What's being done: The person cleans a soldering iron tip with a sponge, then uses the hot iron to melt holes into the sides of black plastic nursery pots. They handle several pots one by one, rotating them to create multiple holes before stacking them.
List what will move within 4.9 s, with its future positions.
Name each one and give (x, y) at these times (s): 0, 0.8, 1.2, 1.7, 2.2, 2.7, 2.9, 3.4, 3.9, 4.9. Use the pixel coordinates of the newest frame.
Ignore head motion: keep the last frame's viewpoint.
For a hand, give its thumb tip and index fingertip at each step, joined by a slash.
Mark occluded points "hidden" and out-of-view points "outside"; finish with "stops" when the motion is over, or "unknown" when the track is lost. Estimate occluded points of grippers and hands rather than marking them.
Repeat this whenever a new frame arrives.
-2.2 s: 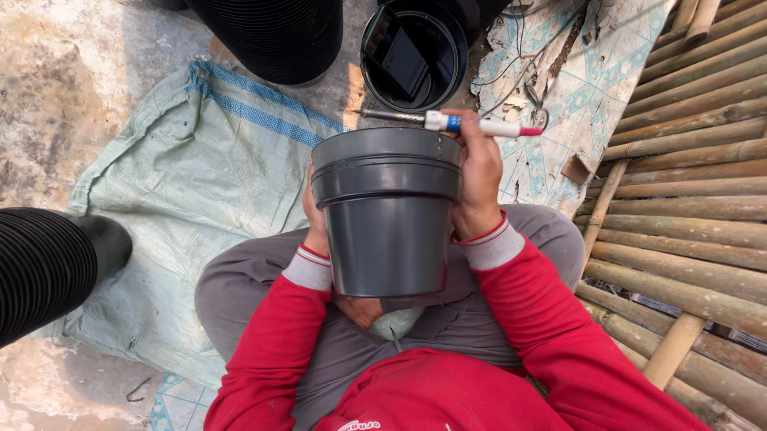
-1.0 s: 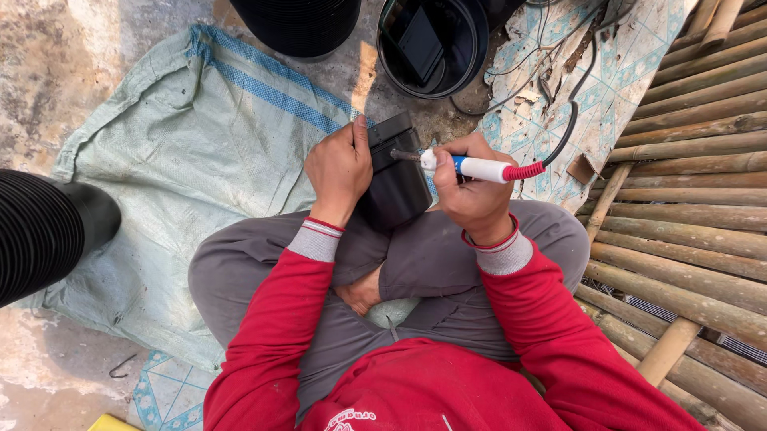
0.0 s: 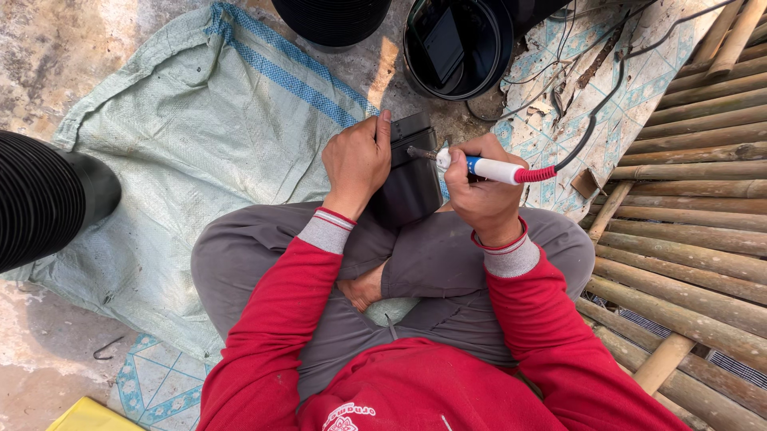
white and blue soldering iron: (475, 165) (457, 161) (472, 171) (650, 136) (602, 107) (607, 118) (609, 123) (594, 126) (592, 128) (536, 159)
black plastic nursery pot: (403, 171) (399, 171) (401, 170) (310, 148) outside outside outside outside outside hidden
black plastic nursery pot: hidden hidden hidden hidden outside outside outside outside outside (402, 163)
left hand: (387, 112)/(378, 144) (386, 112)/(377, 143) (383, 113)/(374, 140) (216, 142)/(237, 134) outside outside outside outside outside (354, 104)/(354, 131)
right hand: (455, 150)/(458, 153) (438, 148)/(444, 153) (459, 154)/(460, 156) (677, 120)/(658, 129) (638, 113)/(601, 141) (627, 102)/(611, 112) (630, 106)/(613, 119) (610, 109)/(596, 120) (610, 111)/(593, 122) (541, 155)/(534, 142)

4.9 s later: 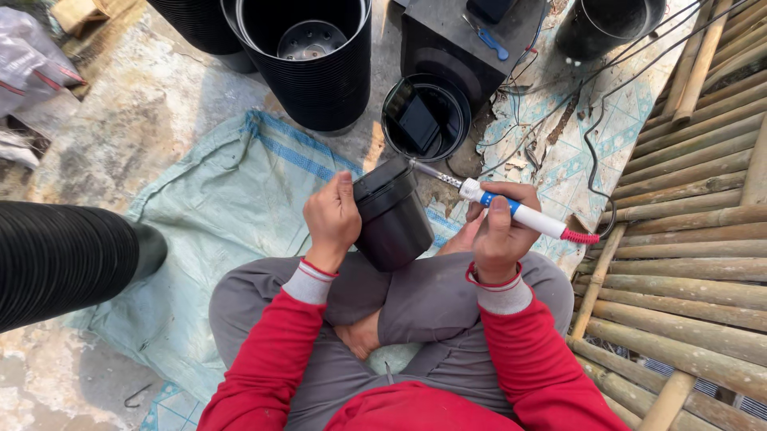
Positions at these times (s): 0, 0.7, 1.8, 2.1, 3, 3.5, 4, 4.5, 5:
white and blue soldering iron: (494, 201) (463, 209) (458, 209) (453, 207) (439, 206) (480, 210) (471, 175) (465, 182) (467, 212)
black plastic nursery pot: (388, 215) (393, 224) (394, 226) (394, 226) (394, 225) (394, 224) (394, 259) (407, 252) (393, 226)
left hand: (344, 171)/(349, 193) (377, 174)/(374, 195) (383, 175)/(380, 200) (383, 174)/(380, 200) (380, 176)/(376, 201) (370, 176)/(369, 196) (313, 185)/(351, 190) (367, 213)/(364, 228) (363, 179)/(361, 201)
right hand: (497, 197)/(491, 187) (456, 201)/(454, 199) (448, 201)/(446, 200) (440, 200)/(439, 201) (424, 199)/(425, 202) (467, 195)/(464, 193) (489, 169)/(465, 163) (472, 173)/(461, 171) (453, 202)/(455, 203)

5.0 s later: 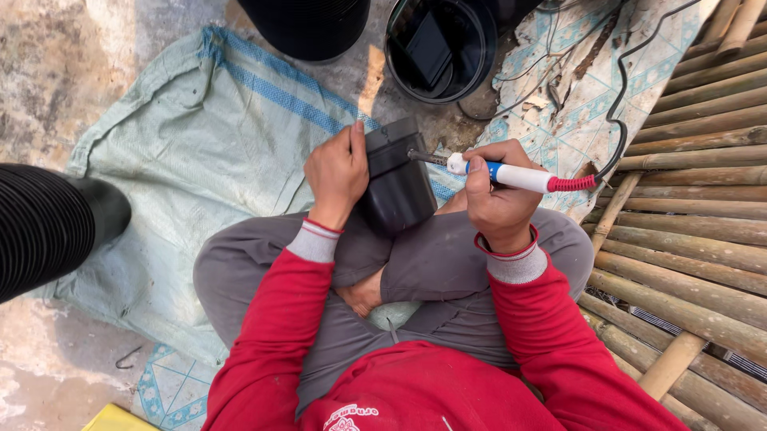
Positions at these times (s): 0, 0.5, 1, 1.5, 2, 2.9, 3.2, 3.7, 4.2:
white and blue soldering iron: (489, 170) (475, 161) (472, 159) (460, 140) (456, 140) (486, 120) (489, 134) (494, 158) (470, 165)
black plastic nursery pot: (395, 178) (396, 176) (397, 177) (396, 176) (395, 175) (397, 207) (417, 207) (396, 184) (393, 176)
left hand: (359, 123)/(357, 147) (367, 121)/(364, 143) (368, 121)/(365, 147) (368, 120)/(363, 147) (367, 118)/(363, 148) (312, 135)/(350, 133) (375, 168)/(371, 173) (350, 128)/(346, 161) (360, 119)/(359, 148)
right hand: (473, 158)/(474, 158) (462, 151)/(460, 151) (456, 148)/(456, 150) (441, 131)/(446, 142) (434, 131)/(441, 144) (506, 108)/(483, 103) (480, 121)/(472, 122) (487, 150)/(484, 147) (455, 155)/(453, 154)

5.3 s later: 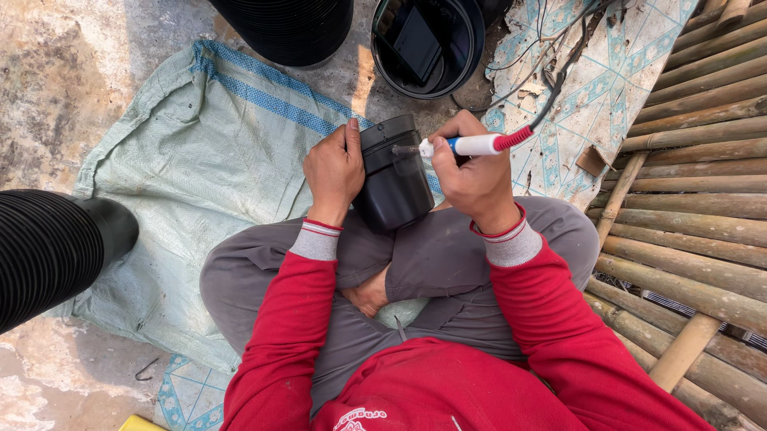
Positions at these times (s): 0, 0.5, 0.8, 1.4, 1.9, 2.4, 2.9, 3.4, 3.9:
white and blue soldering iron: (455, 146) (442, 141) (439, 142) (598, 117) (623, 92) (602, 88) (590, 95) (575, 108) (572, 112)
black plastic nursery pot: (392, 175) (390, 175) (389, 175) (383, 174) outside outside outside stops
left hand: (354, 121)/(355, 150) (354, 122)/(355, 149) (353, 121)/(355, 150) (353, 156)/(346, 172) outside outside outside/(26, 92) outside outside
right hand: (438, 139)/(438, 143) (424, 136)/(428, 143) (419, 138)/(427, 146) (617, 96)/(604, 107) (648, 92)/(623, 97) (618, 86)/(600, 97) (609, 82)/(593, 89) (594, 95)/(575, 100) (588, 96)/(569, 104)

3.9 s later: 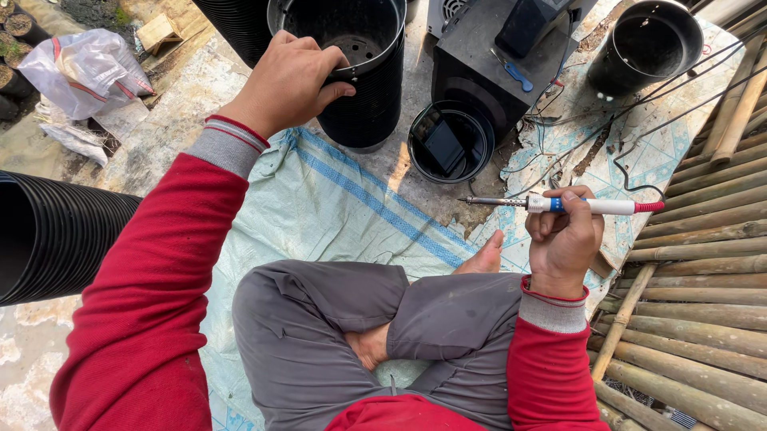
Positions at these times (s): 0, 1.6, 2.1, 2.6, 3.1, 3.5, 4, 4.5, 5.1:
white and blue soldering iron: (558, 205) (574, 202) (556, 236) (520, 221) (490, 231) (486, 233) (482, 231) (479, 231) (461, 222)
black plastic nursery pot: (338, 26) (333, 34) (441, 238) (416, 243) stops
left hand: (353, 89)/(341, 72) (238, 39)/(231, 48) (413, 283)/(380, 232) (405, 243)/(400, 200) (406, 212)/(405, 205) (405, 208)/(404, 211) stops
right hand: (571, 194)/(556, 198) (591, 204)/(577, 195) (568, 246)/(566, 220) (515, 209)/(511, 208) (482, 220)/(482, 221) (474, 221)/(476, 223) (469, 220)/(471, 223) (466, 219)/(467, 222) (445, 213)/(451, 219)

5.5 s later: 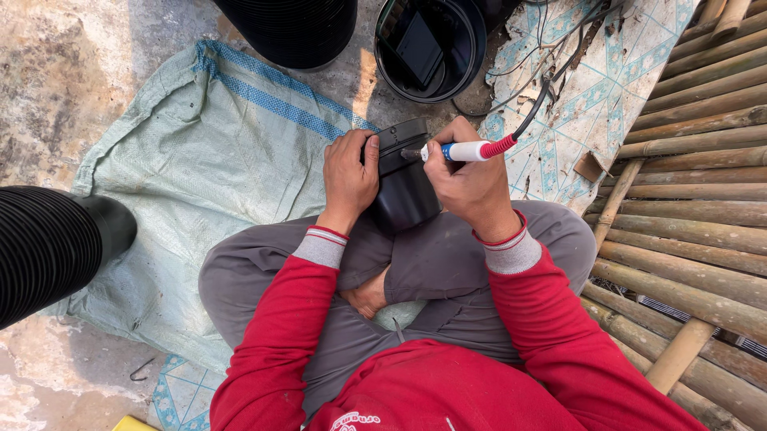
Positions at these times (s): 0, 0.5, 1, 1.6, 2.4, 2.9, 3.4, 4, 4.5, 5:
white and blue soldering iron: (451, 152) (477, 164) (478, 120) (475, 136) (475, 163) (469, 162) (457, 160) (448, 147) (436, 154) (468, 118)
black plastic nursery pot: (401, 177) (402, 178) (397, 219) (413, 204) (396, 177) (396, 178) (396, 177) (395, 176) (393, 178) (399, 209)
left hand: (377, 137)/(375, 139) (371, 138)/(371, 145) (310, 157)/(337, 143) (380, 173)/(364, 190) (362, 129)/(355, 159) (365, 129)/(358, 159) (366, 128)/(359, 159) (365, 125)/(359, 156) (365, 125)/(357, 156) (320, 146)/(350, 138)
right hand: (429, 145)/(439, 151) (460, 151)/(464, 153) (510, 115)/(484, 106) (478, 132)/(469, 124) (458, 151)/(459, 153) (451, 151)/(452, 154) (437, 149)/(441, 153) (426, 142)/(433, 148) (420, 149)/(428, 153) (499, 102)/(471, 103)

